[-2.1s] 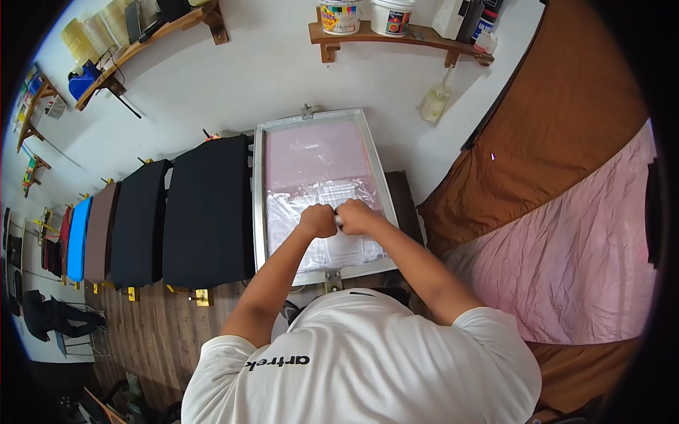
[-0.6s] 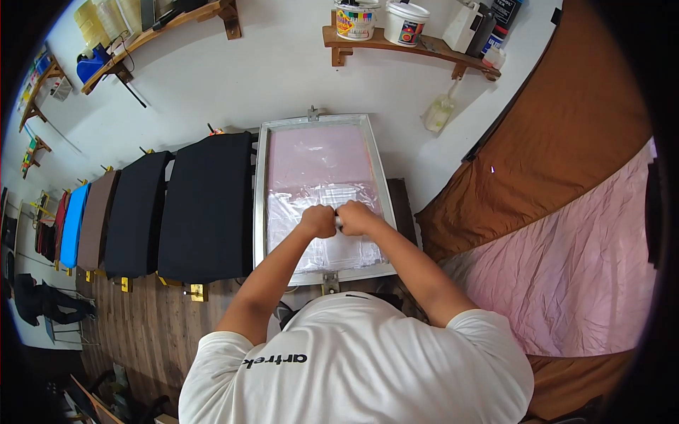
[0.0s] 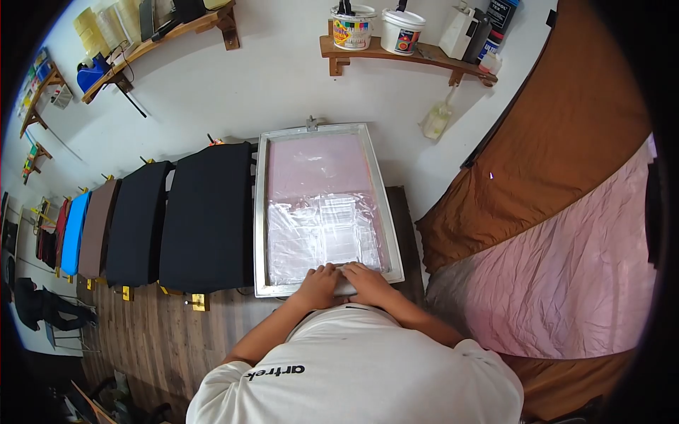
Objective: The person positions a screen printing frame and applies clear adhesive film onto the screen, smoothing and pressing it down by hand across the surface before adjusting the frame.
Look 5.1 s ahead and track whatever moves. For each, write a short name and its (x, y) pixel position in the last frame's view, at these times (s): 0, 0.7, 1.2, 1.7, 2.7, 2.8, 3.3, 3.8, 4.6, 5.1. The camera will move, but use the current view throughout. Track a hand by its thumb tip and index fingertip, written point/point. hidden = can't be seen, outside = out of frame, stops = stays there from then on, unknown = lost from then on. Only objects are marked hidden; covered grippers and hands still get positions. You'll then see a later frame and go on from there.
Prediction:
left hand: (342, 299)/(336, 272) (248, 281)/(256, 303) stops
right hand: (350, 297)/(345, 275) (404, 262)/(405, 277) (408, 258)/(407, 274) (407, 259)/(405, 276) (407, 258)/(405, 276) (407, 258)/(406, 276) (407, 259)/(406, 275) (408, 256)/(406, 278) (406, 261)/(405, 277) (401, 265)/(400, 279)

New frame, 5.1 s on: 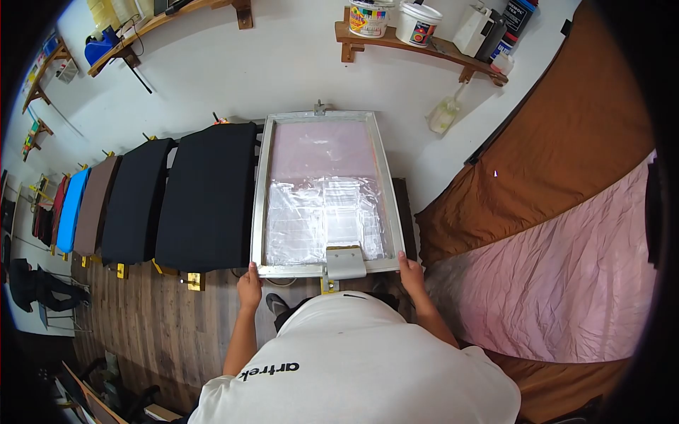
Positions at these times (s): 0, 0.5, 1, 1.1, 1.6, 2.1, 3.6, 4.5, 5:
metal-handled squeegee: (346, 262) (346, 262) (346, 258) (346, 253) (345, 216) (347, 227) (342, 211) (343, 237) (343, 210)
left hand: (253, 263)/(260, 282) (259, 270)/(248, 283) (342, 276)/(338, 253) (342, 265)/(339, 251) (343, 225)/(336, 218) (344, 233)/(337, 228) (337, 214)/(334, 210) (340, 240)/(337, 233) (336, 213)/(332, 209)
right hand: (401, 254)/(399, 268) (397, 254)/(406, 249) (357, 270)/(354, 258) (353, 259)/(352, 249) (351, 226)/(351, 219) (353, 232)/(350, 226) (349, 213)/(348, 209) (349, 240)/(347, 233) (349, 213)/(348, 209)

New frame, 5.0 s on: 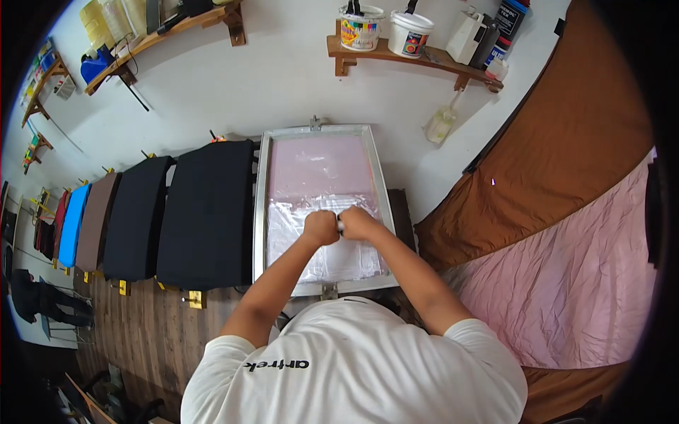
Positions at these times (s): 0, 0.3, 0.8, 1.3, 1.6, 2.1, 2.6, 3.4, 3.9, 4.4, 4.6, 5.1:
metal-handled squeegee: (341, 228) (344, 259) (341, 239) (342, 230) (339, 237) (342, 240) (345, 260) (343, 260) (343, 268) (340, 235) (342, 261) (340, 246)
left hand: (333, 231)/(330, 227) (337, 264)/(334, 259) (335, 240)/(334, 235) (335, 235)/(331, 232) (333, 244)/(329, 240) (337, 247)/(333, 242) (342, 267)/(333, 262) (336, 268)/(331, 263) (336, 272)/(334, 268) (333, 241)/(329, 236) (335, 266)/(331, 263) (334, 246)/(333, 243)
right hand: (347, 230)/(345, 226) (353, 264)/(351, 258) (347, 241)/(346, 236) (348, 236)/(347, 231) (347, 244)/(346, 240) (349, 245)/(348, 240) (354, 266)/(351, 261) (352, 267)/(350, 260) (349, 270)/(350, 264) (347, 241)/(348, 236) (351, 267)/(351, 261) (347, 247)/(346, 242)

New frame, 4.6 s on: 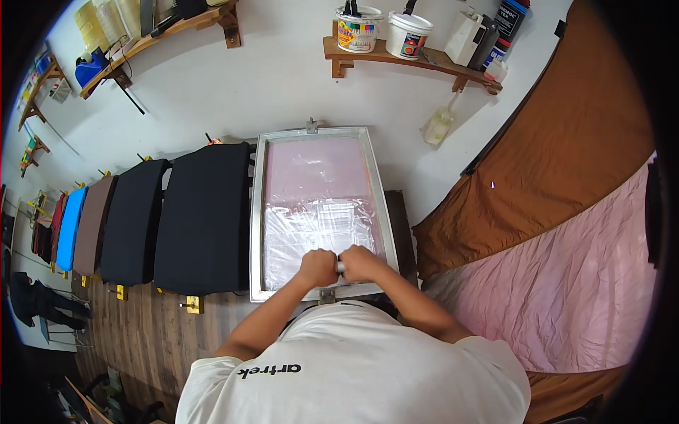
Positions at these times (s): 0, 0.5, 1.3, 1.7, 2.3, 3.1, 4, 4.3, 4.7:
metal-handled squeegee: (339, 267) (337, 252) (338, 260) (339, 250) (339, 245) (337, 234) (341, 255) (340, 267) (340, 238)
left hand: (332, 272)/(328, 268) (331, 252)/(330, 249) (330, 266)/(327, 262) (334, 258)/(328, 253) (331, 250)/(328, 246) (328, 239)/(326, 234) (332, 262)/(329, 257) (331, 268)/(332, 261) (332, 243)/(330, 239)
right hand: (348, 273)/(348, 267) (344, 253)/(343, 248) (346, 265)/(346, 260) (344, 256)/(343, 249) (345, 249)/(344, 244) (343, 238)/(341, 233) (347, 263)/(344, 254) (346, 266)/(343, 259) (346, 245)/(345, 239)

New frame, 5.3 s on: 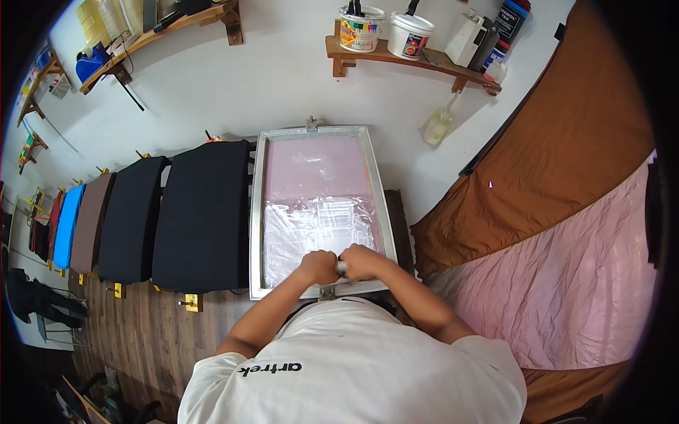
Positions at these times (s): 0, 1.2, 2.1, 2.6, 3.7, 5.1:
metal-handled squeegee: (342, 266) (338, 241) (341, 288) stops
left hand: (335, 276)/(330, 270) (328, 246)/(327, 243) (338, 296)/(335, 280) (271, 262)/(261, 257) (249, 259)/(256, 273) (249, 255)/(253, 273)
right hand: (349, 273)/(348, 267) (346, 245)/(343, 240) (349, 293)/(347, 281) (387, 259)/(379, 254) (394, 251)/(396, 263) (394, 251)/(395, 263)

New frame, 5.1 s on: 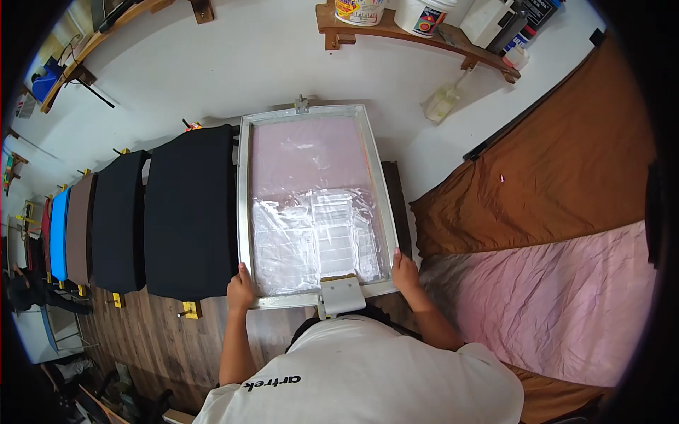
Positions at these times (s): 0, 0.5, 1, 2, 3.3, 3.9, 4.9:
metal-handled squeegee: (343, 295) (343, 295) (342, 293) (335, 242) (338, 251) (335, 231) (338, 273)
left hand: (241, 265)/(247, 280) (246, 265)/(248, 276) (294, 280)/(280, 272) (332, 257)/(323, 252) (347, 274)/(330, 256) (327, 240)/(325, 236) (332, 282)/(329, 277)
right hand: (396, 252)/(396, 261) (393, 251)/(395, 260) (368, 314)/(358, 290) (344, 256)/(341, 249) (344, 260)/(342, 252) (342, 241)/(339, 234) (349, 281)/(345, 276)

